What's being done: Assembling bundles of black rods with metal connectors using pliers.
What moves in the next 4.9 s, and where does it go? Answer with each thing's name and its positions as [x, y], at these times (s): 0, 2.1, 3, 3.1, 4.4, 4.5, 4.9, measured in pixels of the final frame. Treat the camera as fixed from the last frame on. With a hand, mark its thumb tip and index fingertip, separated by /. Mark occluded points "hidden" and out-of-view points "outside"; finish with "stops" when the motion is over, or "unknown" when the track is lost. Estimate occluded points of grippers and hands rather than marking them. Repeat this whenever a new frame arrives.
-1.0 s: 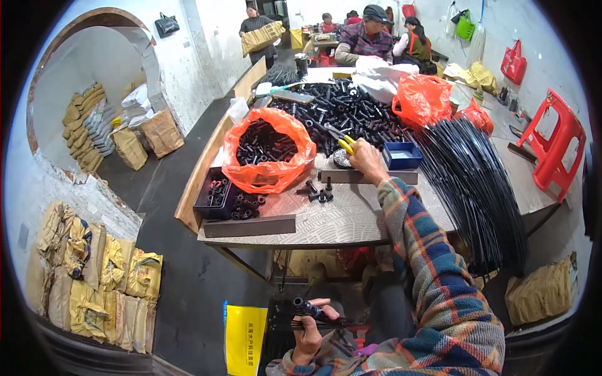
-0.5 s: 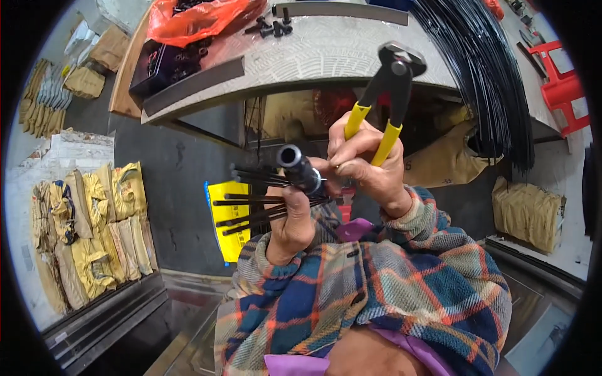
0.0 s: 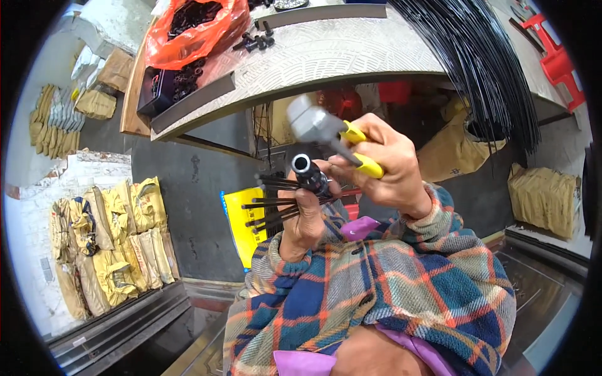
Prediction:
yellow-handled pliers: [335, 139] [353, 124] [357, 124] [356, 125] [355, 171] [363, 172] [353, 168]
wired bundle of black rods: [293, 196] [302, 182] [310, 183] [312, 182] [268, 206] [270, 197] [281, 194]
left hand: [297, 195]/[327, 166] [302, 184]/[314, 153] [308, 188]/[319, 149] [313, 184]/[320, 153] [269, 204]/[304, 169] [275, 202]/[308, 170] [288, 191]/[312, 165]
right hand: [341, 167]/[338, 158] [328, 168]/[331, 164] [335, 163]/[338, 162] [335, 165]/[338, 163] [377, 170]/[370, 162] [390, 175]/[383, 164] [388, 162]/[379, 151]

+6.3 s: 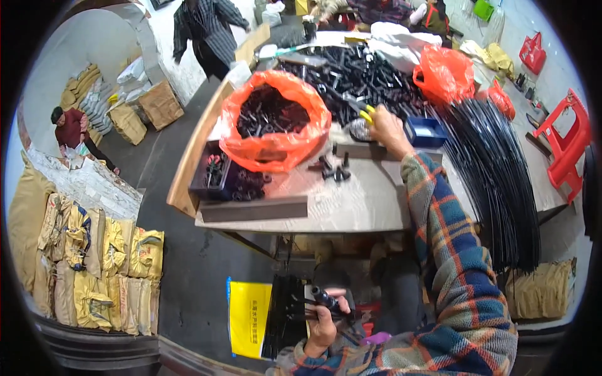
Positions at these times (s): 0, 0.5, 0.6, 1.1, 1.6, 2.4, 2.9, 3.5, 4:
yellow-handled pliers: [362, 110] [407, 278] [415, 288] [430, 320] [414, 313] [393, 309] [391, 307] [396, 324] [396, 284]
wired bundle of black rods: [318, 307] [336, 338] [340, 348] [368, 346] [362, 341] [339, 338] [339, 338] [331, 342] [336, 319]
left hand: [319, 308]/[341, 292] [344, 341]/[364, 313] [350, 351]/[368, 321] [370, 352]/[377, 333] [373, 342]/[369, 326] [351, 343]/[362, 312] [353, 344]/[360, 306] [340, 348]/[360, 318] [344, 326]/[356, 299]
right hand: [369, 122]/[373, 120] [370, 322]/[375, 315] [374, 334]/[377, 325] [379, 347]/[387, 345] [376, 340]/[381, 338] [418, 301]/[404, 288] [420, 303]/[413, 290] [422, 332]/[414, 326] [414, 293]/[412, 281]

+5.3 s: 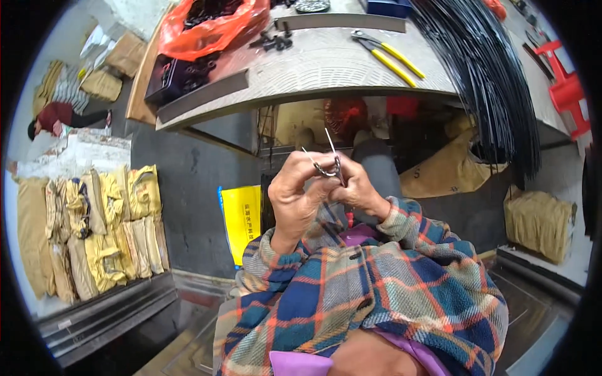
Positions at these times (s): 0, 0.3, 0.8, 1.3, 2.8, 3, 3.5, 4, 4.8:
wired bundle of black rods: [329, 175] [354, 180] [351, 220] [273, 182] [410, 125] [414, 120] [396, 113] [391, 125] [368, 169]
small black notched connector: hidden hidden hidden hidden [420, 103] [421, 101] [408, 100] [400, 116] [366, 155]
left hand: [338, 181]/[330, 161] [358, 187]/[349, 169] [352, 220]/[358, 194] [289, 173]/[288, 167] [423, 133]/[420, 116] [425, 127]/[421, 113] [411, 119]/[403, 102] [397, 135]/[392, 106] [363, 163]/[361, 145]
right hand: [321, 199]/[318, 171] [357, 191]/[347, 151] [354, 226]/[370, 208] [244, 82]/[243, 83] [430, 104]/[431, 100] [434, 101]/[431, 96] [414, 119]/[416, 96] [403, 120]/[410, 108] [367, 178]/[377, 165]

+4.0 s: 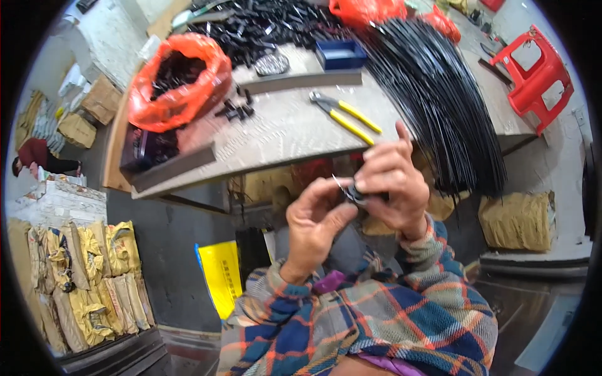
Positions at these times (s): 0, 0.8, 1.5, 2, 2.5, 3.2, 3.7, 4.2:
yellow-handled pliers: [343, 115] [343, 115] [343, 115] [343, 115] [343, 115] [343, 115] [337, 109] [348, 163]
wired bundle of black rods: [348, 200] [330, 246] [301, 277] [284, 267] [277, 254] [300, 271] [294, 263] [297, 268]
small black notched connector: [356, 193] [326, 234] [289, 275] [275, 261] [270, 242] [286, 267] [278, 245] [285, 252]
left hand: [354, 208]/[347, 182] [325, 243]/[321, 229] [287, 286]/[285, 267] [275, 269]/[270, 255] [277, 246]/[265, 226] [307, 269]/[299, 247] [275, 261]/[295, 224] [280, 267]/[300, 250]
right hand: [358, 194]/[363, 185] [330, 252]/[338, 239] [307, 287]/[305, 271] [286, 271]/[288, 246] [282, 248]/[277, 229] [296, 258]/[294, 250] [348, 124]/[359, 116] [337, 190]/[328, 191]

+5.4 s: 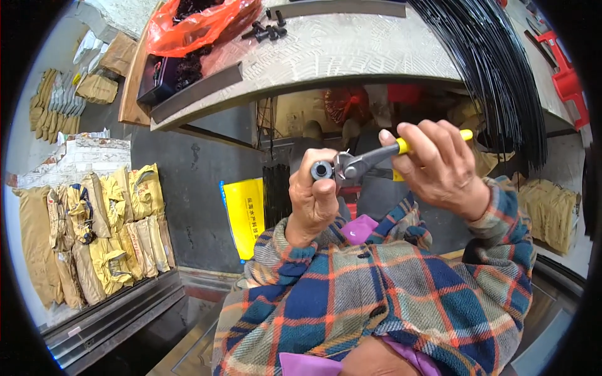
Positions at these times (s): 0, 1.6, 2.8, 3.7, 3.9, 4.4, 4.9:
yellow-handled pliers: [386, 157] [382, 209] outside outside outside outside outside
wired bundle of black rods: [331, 190] [339, 217] [317, 184] [300, 173] stops
small black notched connector: [322, 171] [332, 206] [304, 168] [288, 155] stops
left hand: [326, 184]/[339, 158] [356, 247]/[363, 191] [296, 176]/[325, 150] [278, 155]/[311, 143] [282, 154]/[314, 143] [284, 154]/[315, 140] [280, 156]/[311, 142]
right hand: [404, 156]/[396, 138] [421, 245]/[404, 195] [327, 2]/outside outside outside outside outside

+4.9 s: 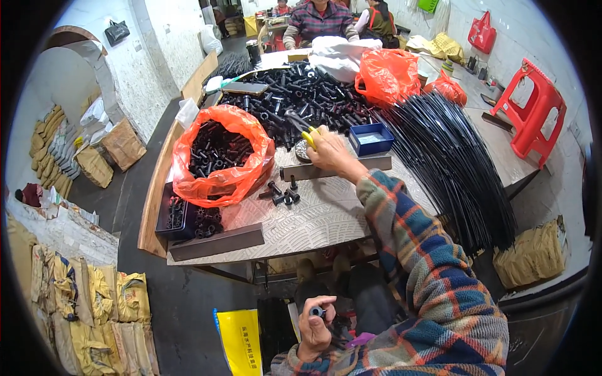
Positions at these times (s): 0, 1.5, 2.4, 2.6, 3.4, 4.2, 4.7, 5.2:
yellow-handled pliers: [305, 133] [365, 306] [378, 305] [378, 303] [364, 308] [366, 307] [378, 313] [361, 300]
wired bundle of black rods: [329, 325] [355, 337] [358, 340] [352, 343] [337, 335] [345, 334] [343, 336] [339, 333]
small black notched connector: [316, 313] [343, 324] [347, 330] [340, 332] [327, 326] [334, 322] [332, 324] [325, 318]
left hand: [314, 316]/[329, 298] [339, 333]/[352, 310] [348, 341]/[353, 317] [349, 344]/[346, 318] [326, 337]/[334, 313] [334, 332]/[342, 300] [320, 331]/[350, 311] [323, 328]/[329, 289]
right hand: [310, 147]/[314, 142] [368, 313]/[374, 308] [361, 332]/[361, 322] [354, 333]/[358, 325] [385, 302]/[378, 296] [394, 301]/[387, 295] [403, 324]/[396, 315] [386, 308]/[379, 294]

